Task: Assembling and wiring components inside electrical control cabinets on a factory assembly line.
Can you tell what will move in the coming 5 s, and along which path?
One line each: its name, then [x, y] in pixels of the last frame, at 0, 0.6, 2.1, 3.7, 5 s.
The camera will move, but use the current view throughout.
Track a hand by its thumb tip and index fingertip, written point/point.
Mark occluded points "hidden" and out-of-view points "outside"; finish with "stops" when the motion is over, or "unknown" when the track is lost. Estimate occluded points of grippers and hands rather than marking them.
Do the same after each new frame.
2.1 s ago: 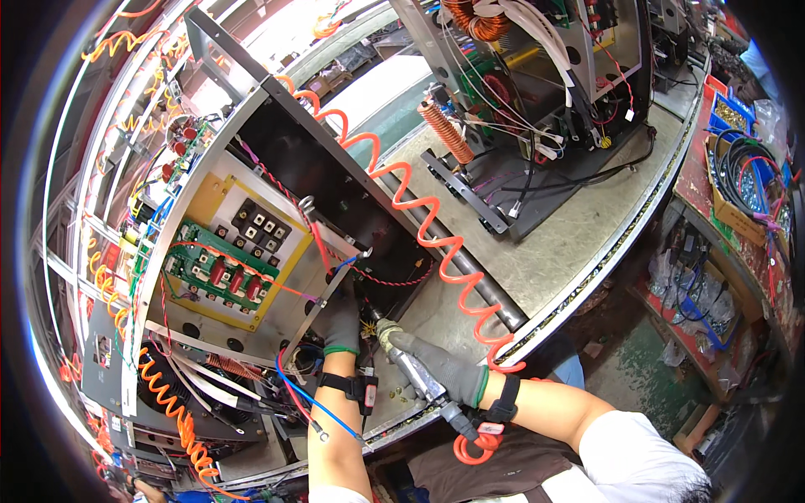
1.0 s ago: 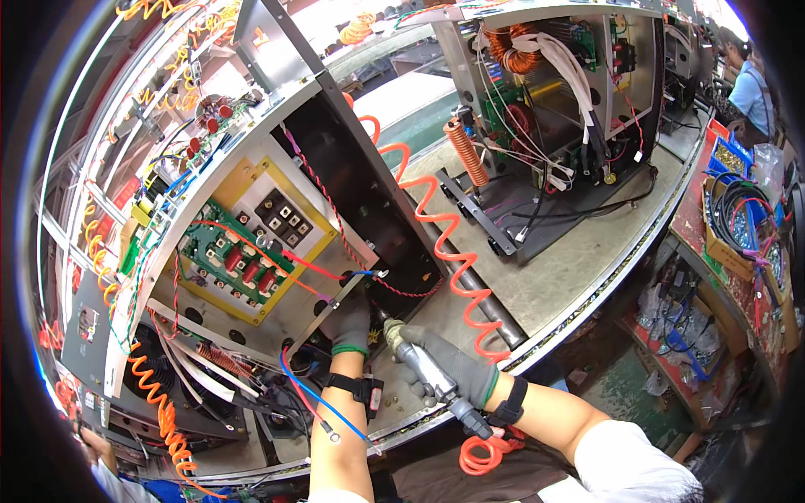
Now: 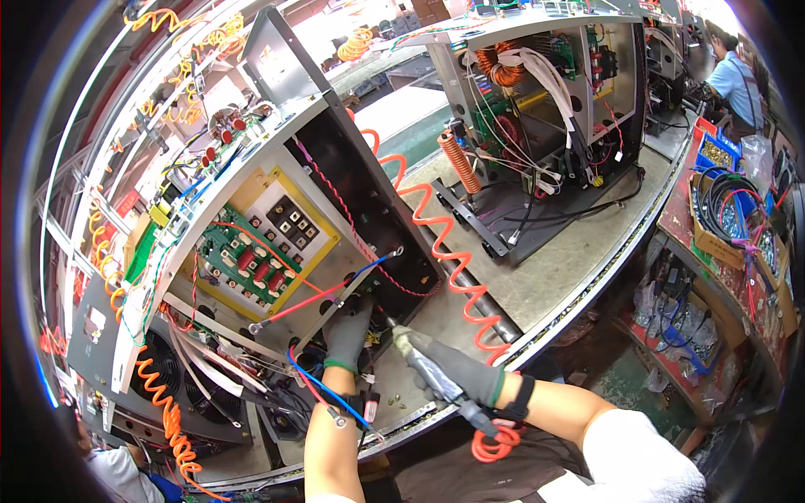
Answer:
pneumatic screwdriver: [434, 375] [461, 379] [463, 422] [480, 407] [435, 388]
small screw: hidden hidden [379, 362] [405, 313] hidden
left hand: [364, 303]/[348, 293] [389, 391]/[386, 380] [367, 344]/[378, 354] [381, 303]/[377, 305] [367, 297]/[361, 298]
right hand: [415, 333]/[412, 365] [446, 342]/[441, 370] [455, 424]/[442, 420] [467, 383]/[461, 397] [422, 356]/[422, 388]

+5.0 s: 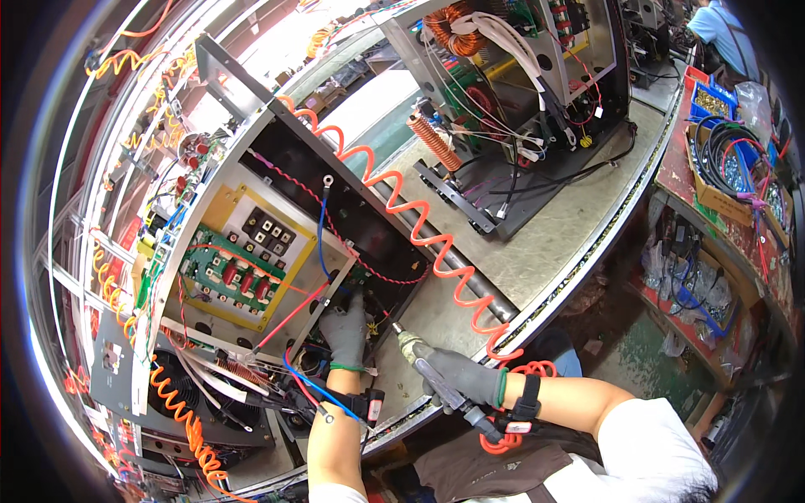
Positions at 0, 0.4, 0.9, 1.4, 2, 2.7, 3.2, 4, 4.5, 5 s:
pneumatic screwdriver: [434, 376] [424, 368] [429, 362] [430, 361] [431, 354] [431, 355] [434, 347] [461, 377] [480, 413] [476, 420]
small screw: hidden hidden hidden hidden hidden hidden hidden hidden [381, 347] [373, 365]
left hand: [359, 291]/[355, 292] [349, 297]/[346, 291] [349, 301]/[347, 283] [353, 290]/[346, 281] [353, 285]/[344, 282] [356, 279]/[343, 278] [386, 397]/[382, 388] [410, 386]/[398, 382] [377, 364]/[380, 355] [360, 360]/[377, 367]
right hand: [417, 345]/[422, 377] [401, 327]/[409, 361] [410, 319]/[412, 356] [402, 328]/[406, 356] [402, 317]/[411, 350] [398, 318]/[409, 350] [399, 314]/[414, 343] [436, 345]/[444, 375] [458, 402]/[458, 398] [455, 425]/[453, 401]

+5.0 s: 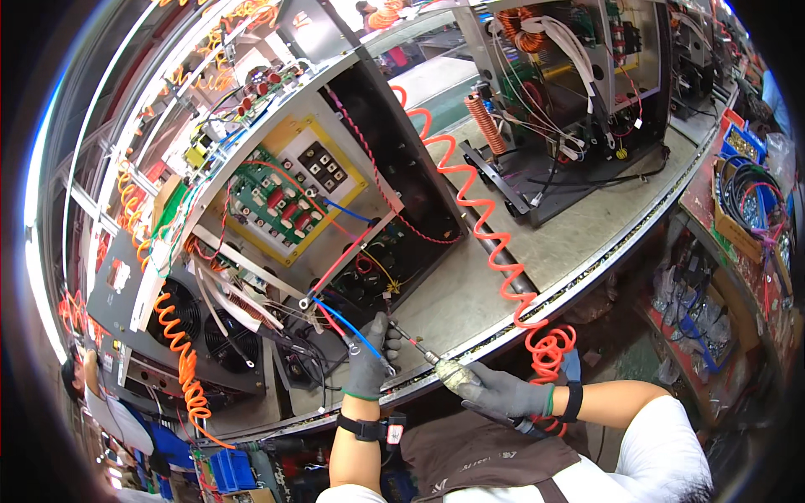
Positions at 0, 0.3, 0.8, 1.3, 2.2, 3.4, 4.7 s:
pneumatic screwdriver: [481, 394] [472, 399] [462, 398] [447, 377] [445, 377] [445, 380] [429, 398]
short red wire with ring terminal: hidden hidden hidden hidden hidden [349, 319] [331, 309]
small screw: [390, 322] [383, 328] [371, 339] [372, 319] [373, 286] [368, 289] hidden
left hand: [379, 314]/[394, 325] [371, 328]/[383, 332] [365, 330]/[379, 330] [342, 292]/[331, 281] [336, 302]/[331, 301] [360, 328]/[363, 332] [337, 312]/[334, 309]
right hand: [461, 394]/[460, 372] [458, 399]/[449, 375] [449, 400]/[444, 379] [429, 365]/[431, 362] [428, 357]/[430, 359] [424, 358]/[428, 363] [410, 377]/[418, 393]

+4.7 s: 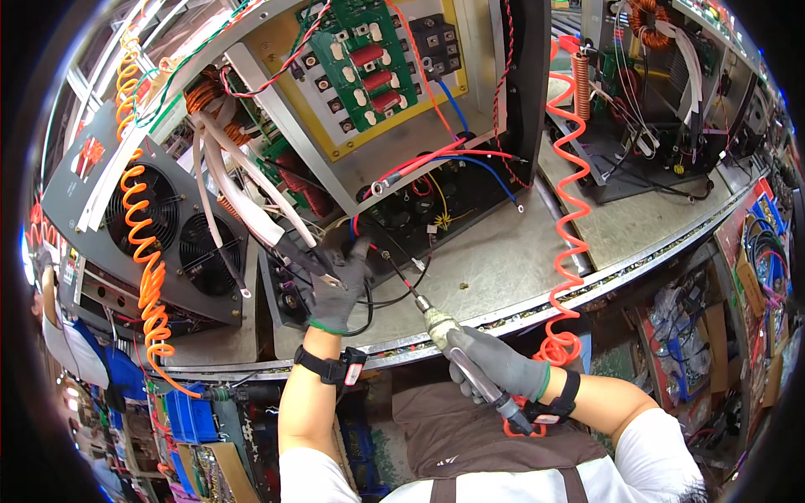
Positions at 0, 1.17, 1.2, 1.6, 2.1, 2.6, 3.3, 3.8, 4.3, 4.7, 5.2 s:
pneumatic screwdriver: [465, 362] [445, 327] [445, 327] [446, 326] [441, 330] [440, 331] [439, 328] [437, 329] [503, 360] [523, 364] [504, 378]
left hand: [367, 236]/[360, 232] [360, 214]/[348, 205] [359, 214]/[348, 205] [354, 214]/[349, 211] [359, 218]/[353, 214] [355, 223]/[354, 219] [356, 224]/[353, 220] [354, 227]/[351, 213] [432, 294]/[426, 277] [461, 283]/[453, 279] [420, 262]/[425, 275]
right hand: [451, 334]/[449, 353] [426, 298]/[432, 313] [425, 299]/[432, 313] [434, 281]/[426, 317] [416, 293]/[416, 315] [417, 292]/[417, 316] [412, 289]/[416, 313] [411, 285]/[413, 312] [497, 329]/[483, 340] [522, 344]/[504, 345] [490, 371]/[479, 358]

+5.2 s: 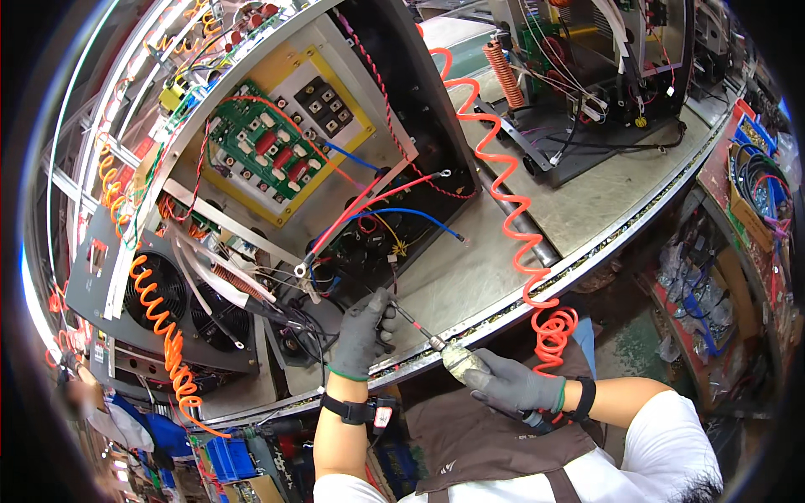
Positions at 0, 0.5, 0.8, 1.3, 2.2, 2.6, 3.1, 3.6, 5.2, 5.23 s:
pneumatic screwdriver: [485, 382] [470, 389] [462, 378] [467, 379] [466, 383] [463, 384] [451, 382] [435, 363] [413, 348] [413, 349]
small screw: [392, 303] [370, 316] [366, 287] [376, 293] [371, 300] [366, 301] [359, 297] hidden hidden hidden
left hand: [384, 291]/[394, 301] [363, 303]/[379, 306] [331, 296]/[319, 289] [347, 296]/[351, 306] [350, 290]/[349, 293] [353, 287]/[350, 295] [344, 284]/[344, 297] [341, 278]/[340, 277] [332, 265]/[322, 267] [332, 265]/[322, 267]
right hand: [466, 379]/[461, 367] [448, 385]/[442, 372] [441, 370]/[439, 363] [450, 370]/[446, 363] [447, 372]/[442, 363] [444, 373]/[438, 365] [431, 363]/[437, 376] [413, 331]/[418, 359] [381, 327]/[394, 336] [381, 327]/[394, 337]

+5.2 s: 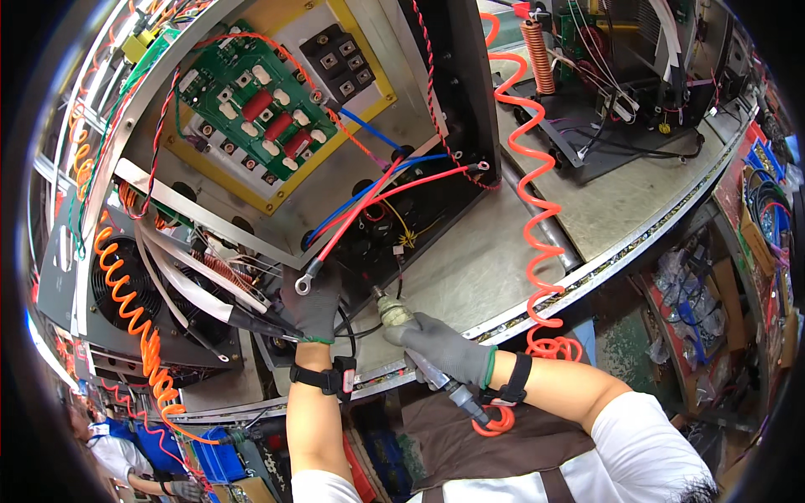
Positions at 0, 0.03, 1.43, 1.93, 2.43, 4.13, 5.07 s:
pneumatic screwdriver: [421, 353] [421, 353] [479, 378] [578, 342] [594, 347] hidden hidden
open metal cabinet with circuit boards: [287, 138] [287, 138] [287, 138] [287, 138] [287, 138] [287, 138] [273, 124]
left hand: [327, 253]/[315, 254] [327, 253]/[314, 254] [341, 278]/[326, 261] [321, 266]/[298, 257] [351, 316]/[327, 295] [359, 359]/[340, 362] [106, 246]/[120, 234]
right hand: [387, 330]/[398, 338] [387, 330]/[398, 338] [460, 353]/[457, 358] [557, 352]/[565, 317] [576, 354]/[586, 316] unknown

